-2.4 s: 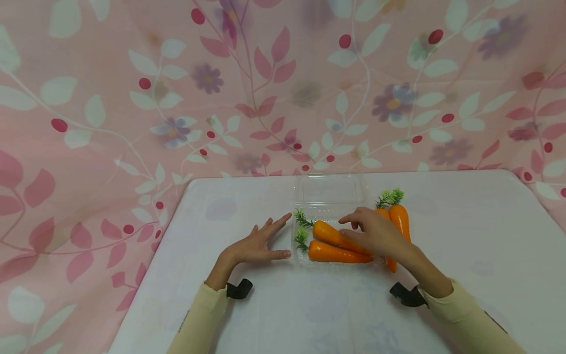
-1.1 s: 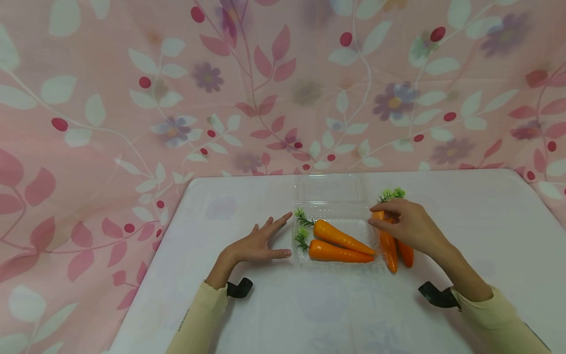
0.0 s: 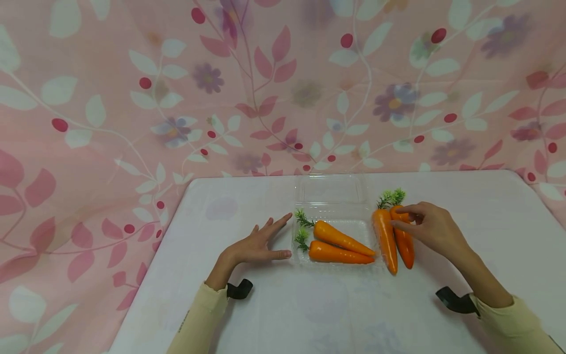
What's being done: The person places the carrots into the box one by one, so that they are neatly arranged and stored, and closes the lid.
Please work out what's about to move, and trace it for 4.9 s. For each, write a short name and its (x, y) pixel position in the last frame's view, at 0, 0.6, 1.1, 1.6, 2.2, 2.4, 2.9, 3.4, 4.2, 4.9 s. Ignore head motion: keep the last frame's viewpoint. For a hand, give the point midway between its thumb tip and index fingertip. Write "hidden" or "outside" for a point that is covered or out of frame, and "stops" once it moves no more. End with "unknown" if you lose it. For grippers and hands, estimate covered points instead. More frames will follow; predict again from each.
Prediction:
orange toy carrot: (403, 236) (403, 235) (402, 234) (402, 234) (413, 234) (416, 235) (423, 234) (431, 232) (435, 225) (430, 214)
right hand: (395, 221) (400, 222) (403, 219) (402, 220) (416, 223) (418, 223) (426, 224) (427, 222) (429, 215) (425, 204)

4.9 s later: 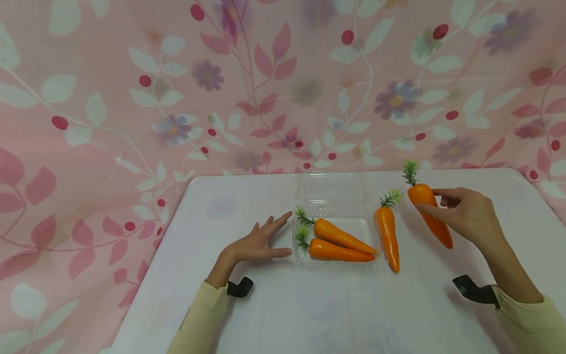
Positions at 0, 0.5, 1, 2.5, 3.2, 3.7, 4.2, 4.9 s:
orange toy carrot: (430, 211) (420, 209) (408, 206) (367, 205) (352, 211) (346, 218) (344, 219) (340, 220)
right hand: (426, 202) (417, 199) (405, 198) (360, 200) (344, 204) (339, 211) (335, 216) (332, 219)

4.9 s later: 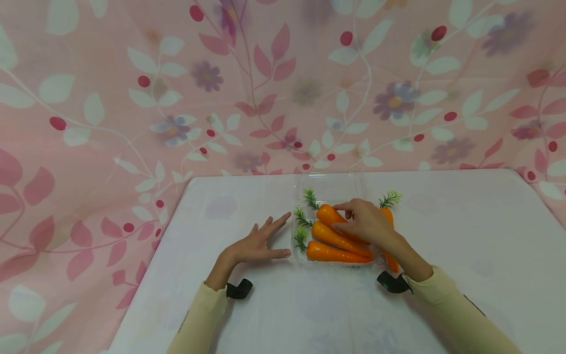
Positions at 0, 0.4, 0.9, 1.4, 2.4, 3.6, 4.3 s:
right hand: (331, 220) (333, 221) (338, 227) (338, 228) (355, 222) (381, 219) (387, 224)

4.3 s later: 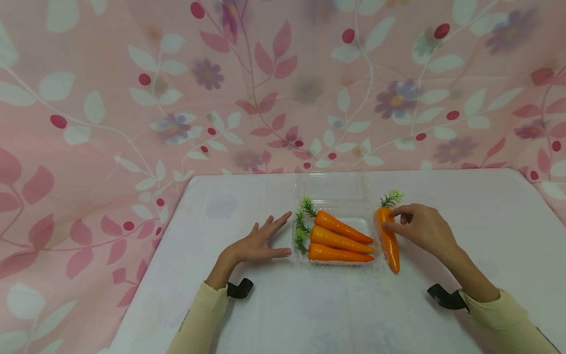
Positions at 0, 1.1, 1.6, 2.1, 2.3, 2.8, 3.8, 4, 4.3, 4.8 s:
orange toy carrot: (387, 237) (387, 235) (392, 235) (397, 236) (398, 237) (402, 235) (406, 232) (408, 231) (411, 230) (413, 226)
right hand: (389, 224) (389, 228) (394, 230) (399, 231) (400, 234) (400, 234) (403, 231) (405, 230) (409, 229) (410, 225)

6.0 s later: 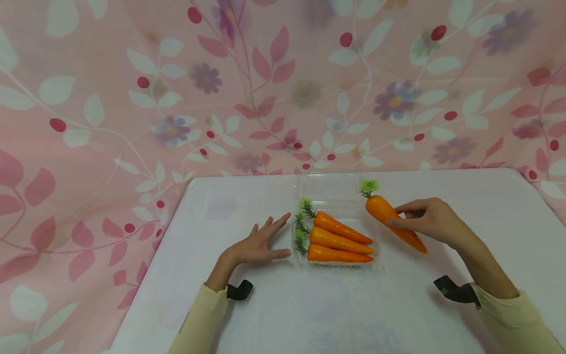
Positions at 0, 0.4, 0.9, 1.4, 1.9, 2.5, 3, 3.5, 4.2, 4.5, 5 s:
orange toy carrot: (393, 221) (387, 221) (375, 220) (364, 219) (355, 222) (343, 231) (338, 243) stops
right hand: (392, 221) (385, 221) (374, 221) (363, 221) (353, 223) (341, 232) (338, 241) (339, 241) (353, 228) (359, 220) (368, 202)

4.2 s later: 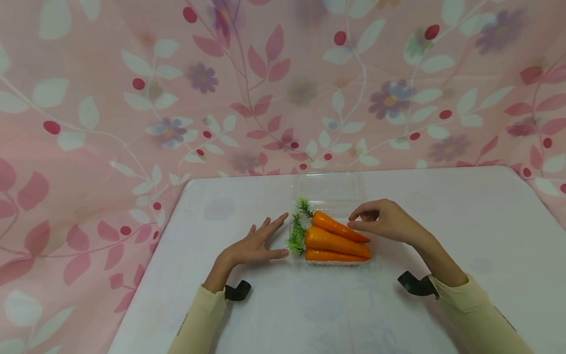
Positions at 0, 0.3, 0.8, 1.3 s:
right hand: (350, 228) (356, 220) (364, 201) (365, 183)

